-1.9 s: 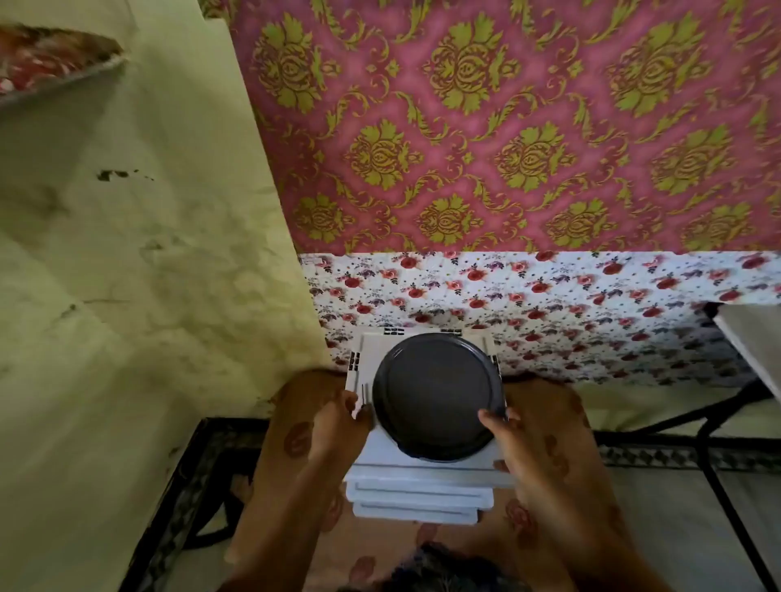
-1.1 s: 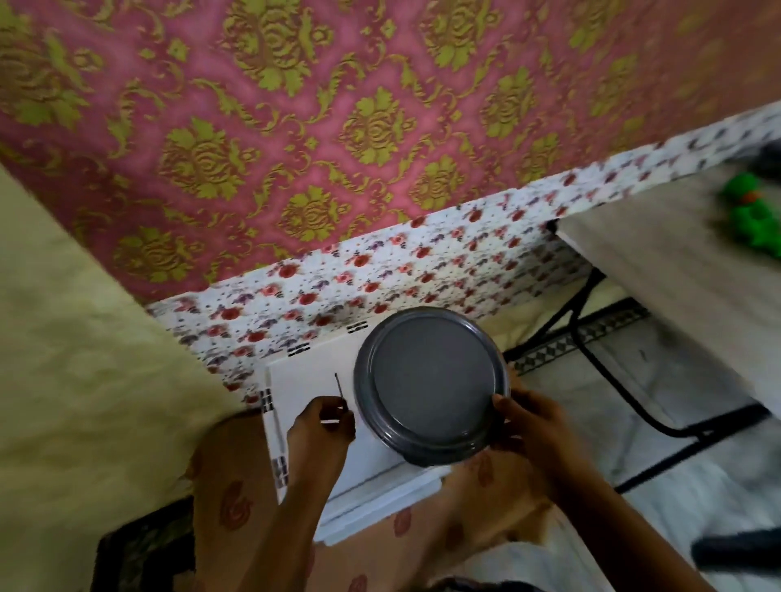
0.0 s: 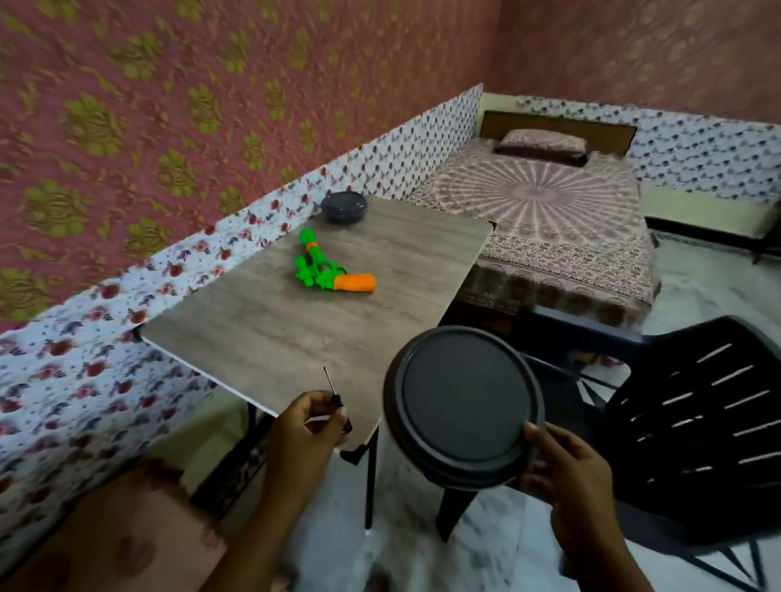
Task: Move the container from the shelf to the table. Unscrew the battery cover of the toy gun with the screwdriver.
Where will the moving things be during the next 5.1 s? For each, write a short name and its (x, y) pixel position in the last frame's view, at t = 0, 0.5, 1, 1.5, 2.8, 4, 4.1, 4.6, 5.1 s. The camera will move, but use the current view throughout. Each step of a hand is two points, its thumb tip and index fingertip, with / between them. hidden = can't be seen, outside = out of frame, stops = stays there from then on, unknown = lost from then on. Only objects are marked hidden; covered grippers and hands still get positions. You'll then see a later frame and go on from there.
large dark round lidded container: (463, 405) (432, 308) (382, 254) (377, 229) (390, 225) stops
small black screwdriver: (337, 402) (325, 307) (300, 290) (327, 262) (349, 258) (358, 251) (356, 250) (357, 254) (361, 254)
left hand: (341, 410)/(341, 402) (329, 314)/(328, 307) (305, 293)/(302, 288) (332, 267)/(330, 260) (349, 260)/(342, 250) (345, 267)/(327, 264) (345, 268)/(321, 277) (344, 268)/(338, 282) (349, 269)/(331, 270)
right hand: (524, 423)/(524, 421) (473, 313)/(472, 316) (415, 250)/(415, 254) (403, 221)/(402, 225) (353, 249)/(345, 251) (358, 247)/(358, 253) (357, 247)/(353, 251) (357, 251)/(355, 253) (358, 251)/(361, 254)

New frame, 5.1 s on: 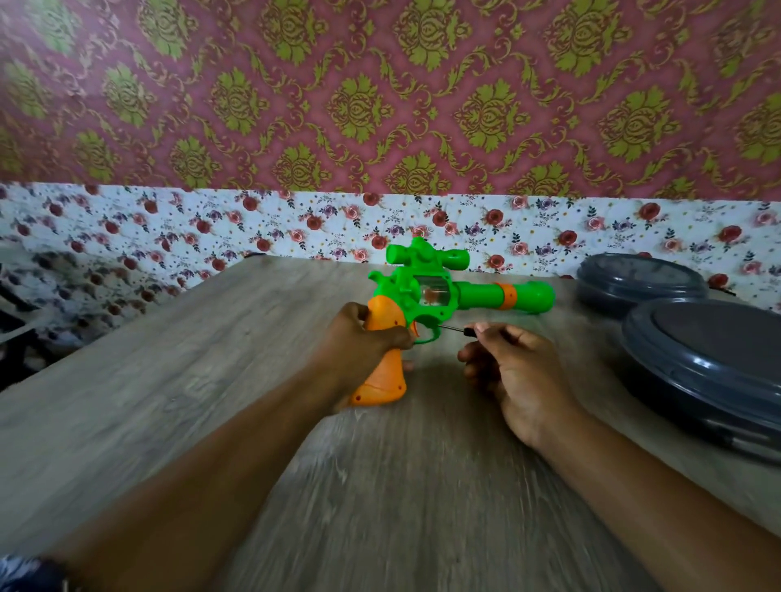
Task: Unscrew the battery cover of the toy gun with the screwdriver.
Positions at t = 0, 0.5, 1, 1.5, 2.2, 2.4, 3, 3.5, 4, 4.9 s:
small black screwdriver: (470, 332) (461, 330) (438, 326) (422, 341) (420, 349) (420, 347) (420, 349) (427, 352) stops
green and orange toy gun: (415, 300) (376, 284) (404, 290) (399, 287) (399, 287) (401, 289) stops
orange battery cover: (387, 371) (368, 342) (390, 354) (387, 354) (388, 359) (389, 360) stops
left hand: (412, 337)/(385, 314) (361, 288)/(368, 289) (365, 293)/(386, 293) (359, 287)/(376, 275) (362, 292)/(377, 282) (363, 291)/(385, 289) (364, 287)/(382, 272) (370, 295)/(389, 280) (374, 296)/(393, 282) (370, 296)/(381, 281)
right hand: (475, 323)/(465, 330) (472, 317)/(454, 326) (443, 323)/(428, 318) (430, 327)/(418, 348) (426, 328)/(415, 357) (426, 329)/(416, 354) (411, 350)/(398, 345) (406, 351)/(417, 363) (408, 341)/(431, 357) (410, 350)/(423, 358)

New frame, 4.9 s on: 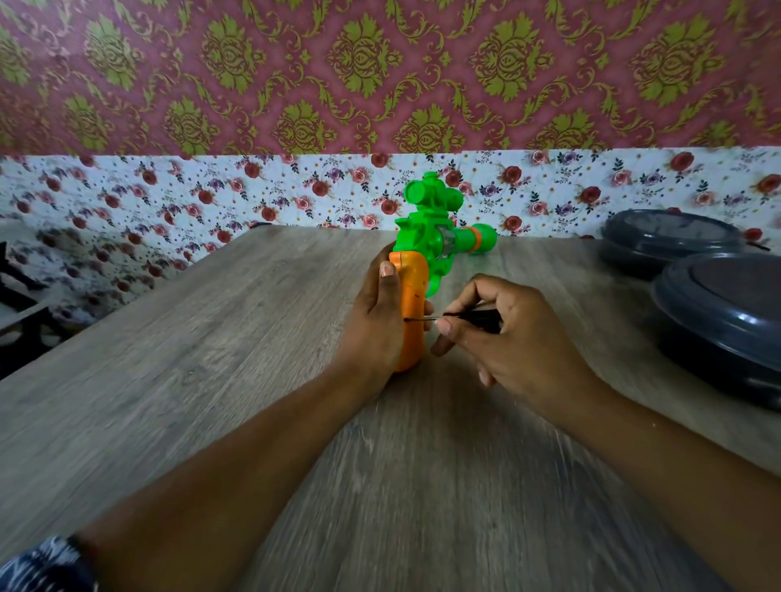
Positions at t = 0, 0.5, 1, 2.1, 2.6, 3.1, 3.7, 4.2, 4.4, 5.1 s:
small black screwdriver: (456, 317) (459, 320) (454, 328) (462, 322) (463, 315) (455, 327) (473, 310) (451, 326) (447, 332) (454, 325)
orange battery cover: (414, 332) (416, 335) (416, 336) (418, 340) (419, 339) (413, 336) (415, 335) (422, 344) (425, 342) (429, 341)
left hand: (388, 260)/(398, 244) (397, 261)/(410, 241) (393, 262)/(418, 249) (398, 265)/(421, 253) (395, 261)/(413, 247) (387, 260)/(401, 246) (382, 258)/(394, 248) (402, 264)/(416, 272) (391, 262)/(414, 271) (394, 273)/(419, 277)
right hand: (434, 315)/(449, 323) (434, 306)/(448, 329) (438, 303)/(442, 344) (432, 323)/(449, 326) (440, 293)/(456, 332) (431, 315)/(443, 334) (452, 310)/(450, 321) (431, 333)/(413, 321) (437, 337)/(418, 326) (437, 336)/(422, 323)

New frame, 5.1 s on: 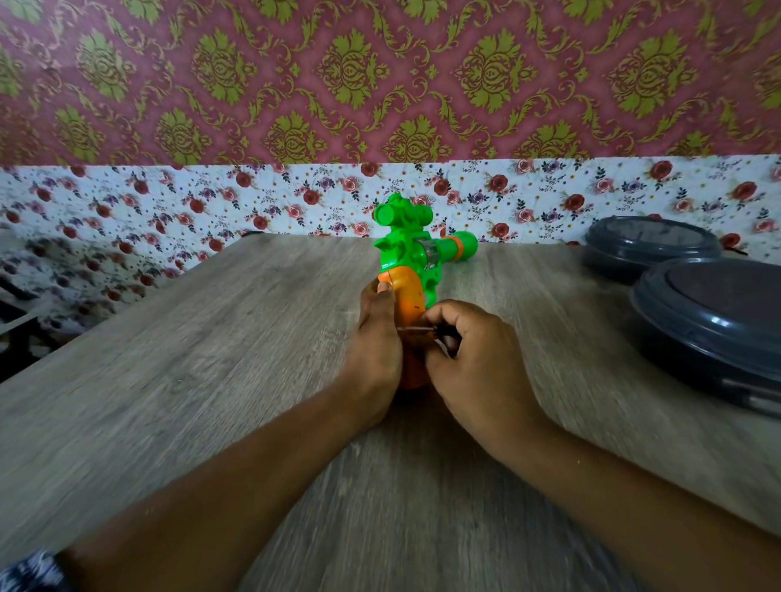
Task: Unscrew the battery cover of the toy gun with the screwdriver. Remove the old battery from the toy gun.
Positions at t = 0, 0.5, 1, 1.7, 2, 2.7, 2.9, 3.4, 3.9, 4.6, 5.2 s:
small black screwdriver: (439, 331) (508, 312) (533, 319) (452, 337) (453, 333) (535, 322) (553, 283) (473, 279) (418, 282) stops
green and orange toy gun: (408, 267) (408, 267) (408, 268) (410, 267) (412, 267) (403, 268) (401, 267) (393, 265) (384, 264) (389, 262) (395, 259)
orange battery cover: (414, 347) (420, 346) (426, 349) (418, 350) (423, 350) (502, 334) (509, 327) stops
AA battery: hidden hidden hidden hidden hidden (417, 331) (415, 330) (411, 326) (399, 322) (400, 323) (407, 325)
left hand: (380, 281)/(406, 284) (383, 278)/(406, 282) (426, 293)/(408, 280) (389, 265)/(422, 302) (377, 259)/(428, 287) (380, 254)/(410, 280) (383, 262)/(406, 277) (367, 261)/(396, 274) (351, 256)/(408, 267) (355, 257)/(413, 277) (381, 255)/(411, 271)
right hand: (423, 341)/(408, 329) (482, 332)/(490, 336) (502, 329)/(522, 335) (402, 333)/(422, 340) (398, 337)/(425, 360) (485, 336)/(534, 341) (516, 270)/(538, 303) (450, 243)/(464, 250) (414, 258)/(406, 275) (415, 266)/(406, 275) (402, 263)/(408, 281)

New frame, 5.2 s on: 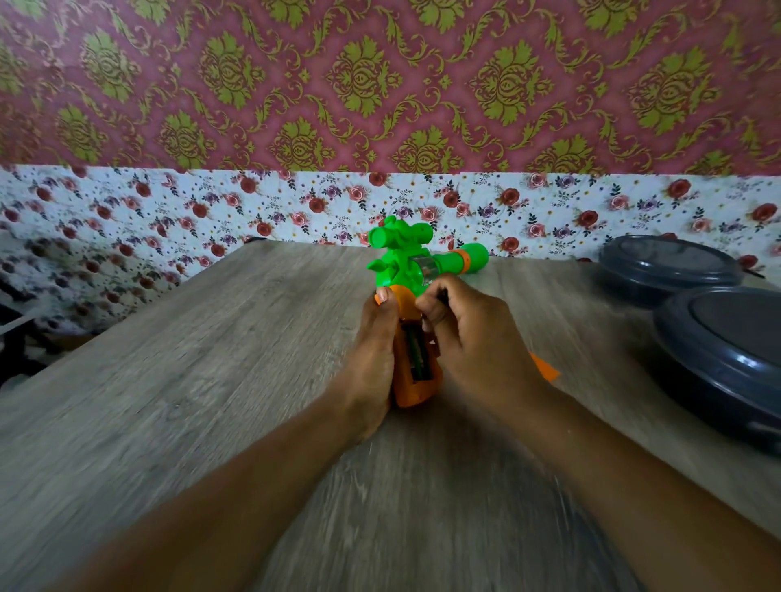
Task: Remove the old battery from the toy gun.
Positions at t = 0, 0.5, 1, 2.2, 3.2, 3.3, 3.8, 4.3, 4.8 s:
small black screwdriver: (433, 305) (456, 300) (459, 302) (438, 330) (597, 343) (594, 347) (463, 309) (443, 323) (452, 301)
green and orange toy gun: (406, 282) (419, 283) (421, 287) (413, 286) (416, 288) (417, 288) (419, 287) stops
AA battery: (417, 353) (421, 370) (422, 371) (412, 356) (568, 398) (567, 397) stops
left hand: (393, 280)/(421, 294) (430, 309)/(417, 281) (433, 311)/(420, 286) (381, 285)/(416, 297) (387, 295)/(408, 302) (388, 296)/(407, 302) (381, 285)/(414, 303) (382, 292)/(428, 302) (400, 283)/(427, 298)
right hand: (415, 291)/(420, 308) (459, 263)/(444, 294) (461, 268)/(447, 297) (421, 334)/(409, 318) (558, 377)/(583, 355) (555, 374)/(586, 363) (459, 299)/(447, 312) (424, 323)/(411, 319) (450, 285)/(431, 308)

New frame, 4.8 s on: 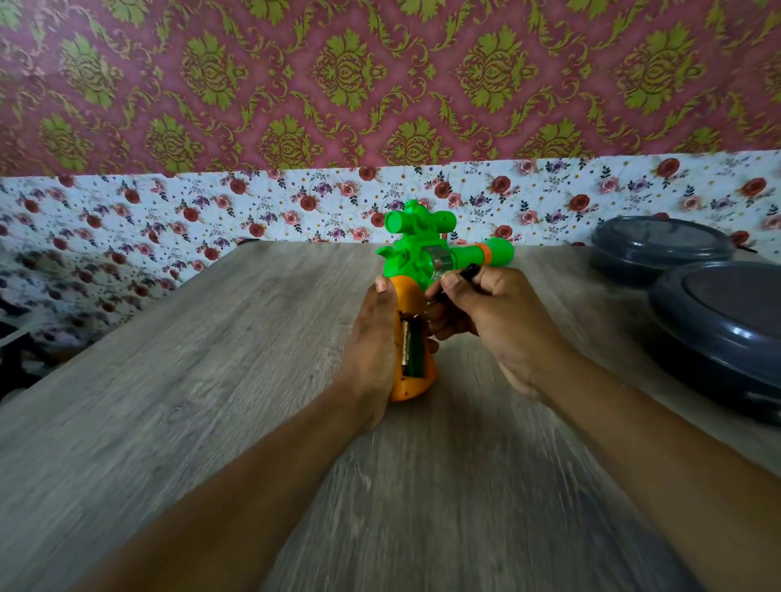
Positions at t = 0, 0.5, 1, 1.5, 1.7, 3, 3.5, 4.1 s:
small black screwdriver: (447, 289) (459, 282) (444, 328) (596, 306) (600, 338) (440, 315) (458, 302) (464, 329)
AA battery: (406, 345) (404, 344) (414, 348) (587, 348) (595, 382) (585, 375) stops
AA battery: hidden hidden hidden (403, 349) (402, 348) (409, 351) (415, 346) (420, 353)
left hand: (394, 274)/(422, 288) (413, 307)/(415, 289) (430, 310)/(424, 295) (395, 295)/(435, 309) (394, 295)/(434, 308) (407, 295)/(433, 291) (421, 304)/(428, 287) (427, 309)/(429, 291)
right hand: (443, 273)/(426, 297) (455, 255)/(440, 282) (411, 336)/(412, 320) (571, 327)/(585, 330) (585, 359)/(599, 364) (428, 312)/(413, 310) (462, 284)/(445, 300) (425, 335)/(428, 333)

